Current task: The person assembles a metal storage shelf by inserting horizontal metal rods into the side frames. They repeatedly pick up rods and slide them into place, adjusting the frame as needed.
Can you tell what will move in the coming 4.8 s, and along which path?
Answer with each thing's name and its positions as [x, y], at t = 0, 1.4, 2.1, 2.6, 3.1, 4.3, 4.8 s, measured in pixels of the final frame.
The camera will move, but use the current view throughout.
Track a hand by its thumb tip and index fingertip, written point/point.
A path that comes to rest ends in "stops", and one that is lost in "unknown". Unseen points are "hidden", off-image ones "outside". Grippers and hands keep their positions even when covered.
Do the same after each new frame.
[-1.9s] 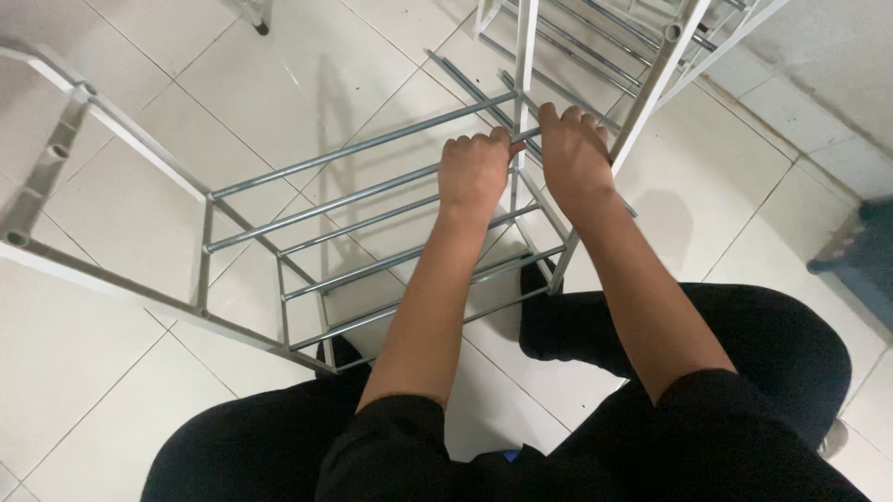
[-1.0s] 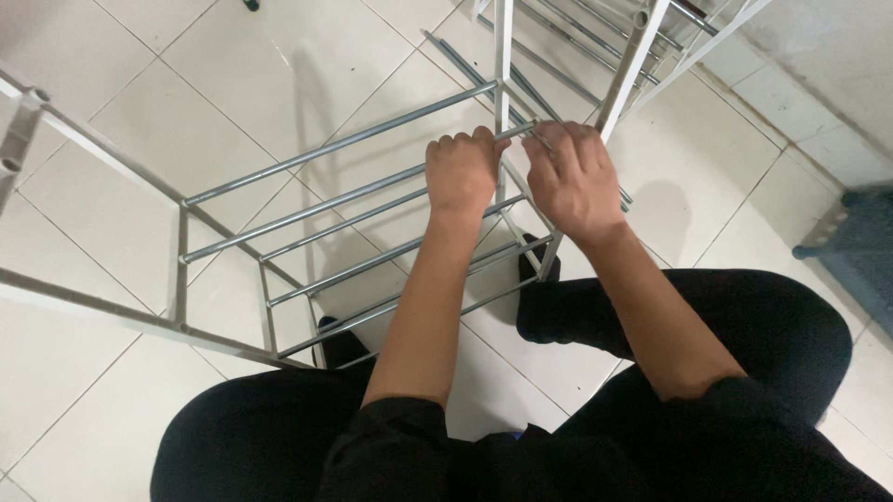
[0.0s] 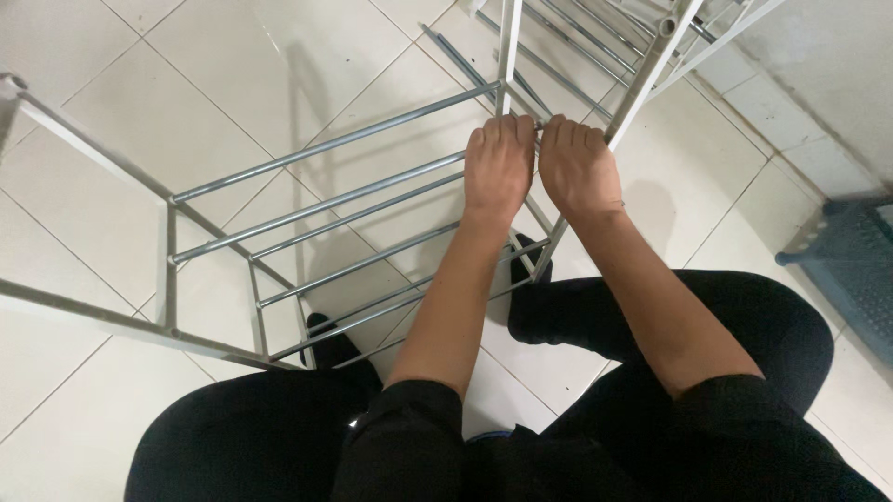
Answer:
white shelf rack with metal rods: [360, 237] [364, 240] [388, 232] [382, 237] [381, 237] [375, 240] [353, 193]
silver metal rod: [360, 191] [365, 192] [384, 206] [378, 207] [374, 208] [368, 205] [357, 181]
left hand: [525, 137]/[524, 132] [515, 135]/[516, 129] [428, 175]/[393, 161] [423, 181]/[387, 193] [423, 181]/[388, 190] [422, 176]/[387, 185] [403, 153]/[372, 162]
right hand: [557, 142]/[567, 121] [552, 144]/[558, 138] [507, 126]/[557, 125] [524, 127]/[556, 127] [524, 123]/[552, 129] [472, 156]/[528, 144] [459, 134]/[508, 106]

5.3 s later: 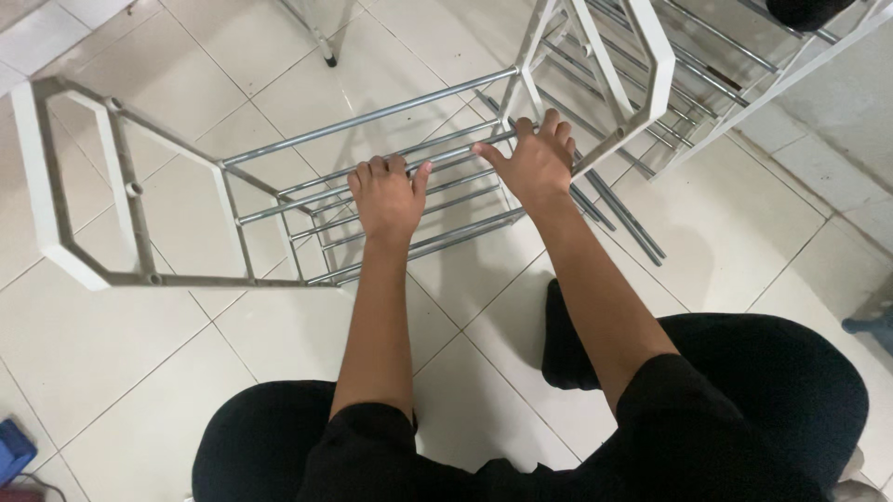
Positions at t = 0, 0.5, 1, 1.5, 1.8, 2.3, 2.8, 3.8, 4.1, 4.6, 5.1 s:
white shelf rack with metal rods: [391, 195] [382, 179] [400, 159] [400, 159] [400, 159] [400, 159] [400, 159] [400, 159] [400, 159] [400, 159] [407, 148]
silver metal rod: [391, 173] [370, 155] [392, 133] [392, 133] [392, 133] [392, 133] [392, 133] [392, 133] [392, 133] [392, 133] [405, 126]
silver metal rod: hidden hidden [555, 146] [555, 146] [551, 143] [580, 131] [628, 104] [393, 170] [409, 184] [461, 210] [518, 116]
left hand: [427, 163]/[401, 168] [419, 172]/[371, 126] [519, 237]/[516, 197] [561, 253]/[564, 219] [552, 250]/[555, 221] [551, 250]/[555, 233] [528, 247]/[528, 227] [352, 160]/[256, 125] [352, 194]/[288, 140] [384, 176]/[393, 180] [297, 223]/[243, 221]
right hand: [475, 152]/[522, 129] [486, 144]/[500, 96] [545, 208]/[551, 203] [594, 237]/[604, 213] [596, 245]/[598, 237] [582, 240]/[589, 235] [564, 248]/[572, 239] [535, 240]/[527, 229] [539, 221]/[546, 211] [462, 200]/[461, 178] [538, 130]/[551, 108]

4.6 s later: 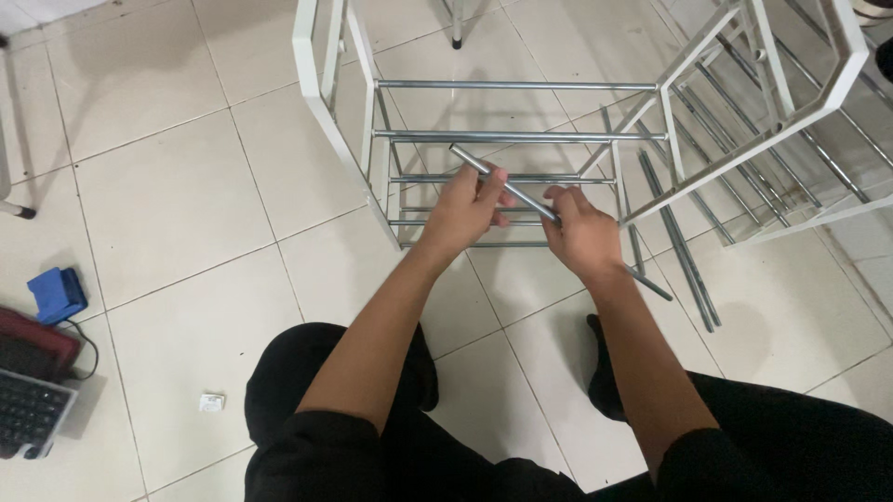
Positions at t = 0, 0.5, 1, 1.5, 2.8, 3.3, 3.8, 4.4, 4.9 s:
white shelf rack with metal rods: [509, 156] [514, 153] [533, 160] [538, 157] [549, 196] [546, 197] [547, 197] [545, 201] [543, 205]
silver metal rod: [519, 135] [523, 133] [549, 138] [554, 125] [562, 162] [558, 158] [558, 157] [559, 163] [561, 169]
silver metal rod: [558, 220] [626, 155] [658, 162] [570, 210] [571, 232] [576, 230] [582, 210] [564, 208] [562, 219]
left hand: [503, 168]/[503, 176] [394, 188]/[348, 171] [399, 182]/[379, 162] [408, 193]/[385, 156] [406, 179]/[390, 148] [412, 181]/[399, 150] [407, 177]/[394, 166] stops
right hand: [549, 214]/[555, 194] [634, 175]/[653, 159] [662, 177]/[672, 172] [501, 208]/[530, 191] [495, 209]/[513, 213] [502, 211]/[519, 212] [503, 201]/[516, 194] [485, 192]/[503, 200] [432, 190]/[446, 183]

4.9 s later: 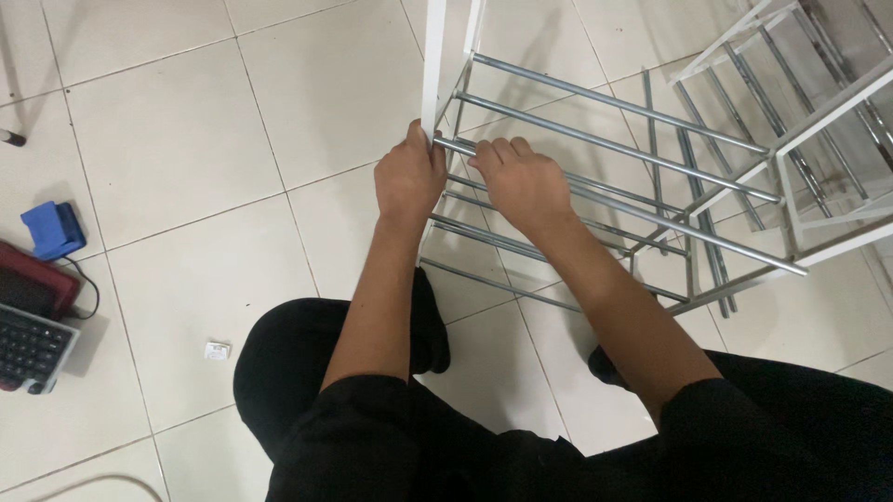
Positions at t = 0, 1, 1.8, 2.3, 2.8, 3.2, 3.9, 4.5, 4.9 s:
white shelf rack with metal rods: [589, 184] [592, 189] [593, 194] [585, 176] [577, 183] [583, 187] [564, 182] stops
silver metal rod: [617, 146] [618, 148] [619, 152] [603, 141] [593, 136] [599, 138] [577, 135] stops
silver metal rod: [618, 205] [619, 200] [619, 204] [597, 193] [575, 180] [575, 180] [561, 183] stops
left hand: [438, 142]/[425, 133] [440, 144]/[426, 131] [439, 148]/[426, 131] [422, 143]/[413, 138] [420, 142]/[404, 138] [427, 144]/[381, 94] [745, 246]/[746, 223] [739, 235]/[716, 229] [740, 239]/[714, 225]
right hand: [471, 162]/[486, 154] [491, 150]/[508, 170] [508, 166]/[529, 175] [615, 213]/[637, 206] [679, 192]/[695, 182] [767, 219]/[769, 204] [756, 228]/[743, 213] stops

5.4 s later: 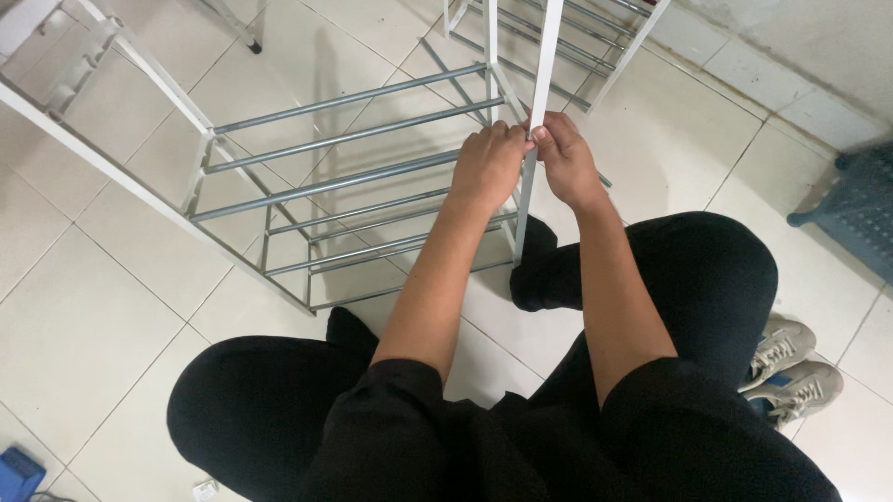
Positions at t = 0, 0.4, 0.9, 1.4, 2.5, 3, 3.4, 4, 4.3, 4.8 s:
white shelf rack with metal rods: [370, 181] [367, 181] [369, 183] [360, 188] [360, 192] [368, 181] [367, 182] [345, 169] [344, 166] [295, 163]
silver metal rod: [354, 135] [354, 133] [355, 142] [344, 140] [344, 147] [350, 140] [350, 140] [330, 131] [329, 133] [275, 137]
silver metal rod: [360, 177] [360, 176] [362, 187] [349, 186] [347, 193] [355, 185] [356, 189] [343, 185] [342, 187] [297, 190]
left hand: [530, 142]/[515, 144] [528, 142]/[518, 134] [303, 207]/[232, 208] [242, 200]/[169, 217] [265, 206]/[183, 226] [282, 202]/[180, 225] [280, 207]/[181, 227] [270, 208]/[165, 240] [274, 215]/[184, 250] [464, 227]/[446, 190]
right hand: [536, 126]/[525, 123] [537, 126]/[527, 118] [511, 135]/[540, 127] [504, 134]/[523, 135] [484, 140]/[528, 112] [496, 133]/[523, 131] [511, 135]/[527, 129] [505, 122]/[517, 113] [498, 123]/[505, 103] [479, 170]/[485, 127]

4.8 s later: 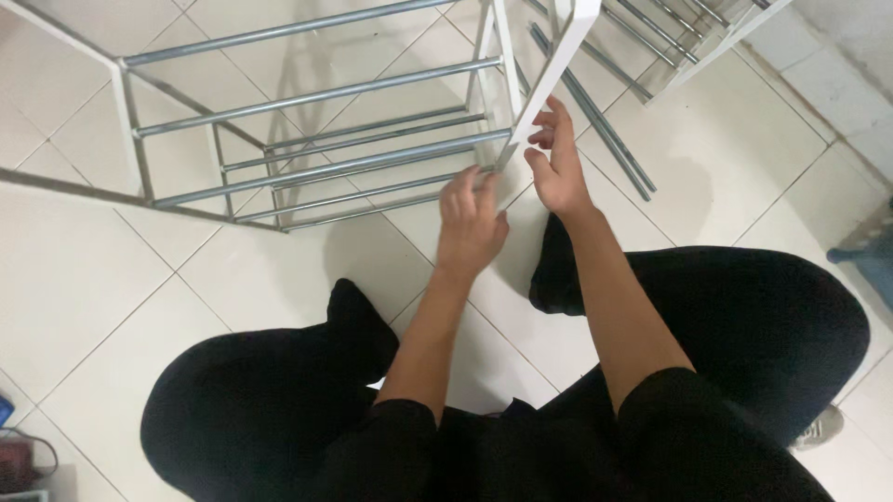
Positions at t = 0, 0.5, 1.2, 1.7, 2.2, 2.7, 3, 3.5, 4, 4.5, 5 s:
white shelf rack with metal rods: [335, 132] [335, 132] [335, 132] [335, 132] [335, 132] [335, 132] [305, 94] [323, 127] [347, 127] [394, 138] [363, 132]
silver metal rod: [321, 96] [321, 96] [321, 96] [321, 96] [321, 96] [321, 96] [293, 79] [318, 123] [346, 133] [399, 151] [354, 95]
silver metal rod: [335, 167] [335, 167] [335, 167] [335, 167] [335, 167] [335, 167] [314, 141] [335, 200] [358, 216] [409, 219] [374, 227]
silver metal rod: [525, 86] [525, 86] [542, 87] [607, 20] outside outside outside outside outside outside [356, 149]
left hand: [503, 213]/[492, 170] [522, 199]/[501, 159] [475, 193]/[489, 144] [487, 191]/[488, 148] [278, 169]/[231, 133] [149, 127]/[85, 85] [122, 136]/[39, 86] [116, 184]/outside [181, 179]/[24, 162] [139, 207]/[48, 195] [159, 192]/[140, 201]
right hand: [531, 151]/[547, 101] [554, 191]/[552, 172] [548, 207]/[559, 193] [573, 156]/[569, 159] [499, 118]/[504, 78] [429, 22]/[448, 9] [443, 16]/[460, 2] outside outside [634, 62]/[645, 57] [515, 188]/[530, 178]

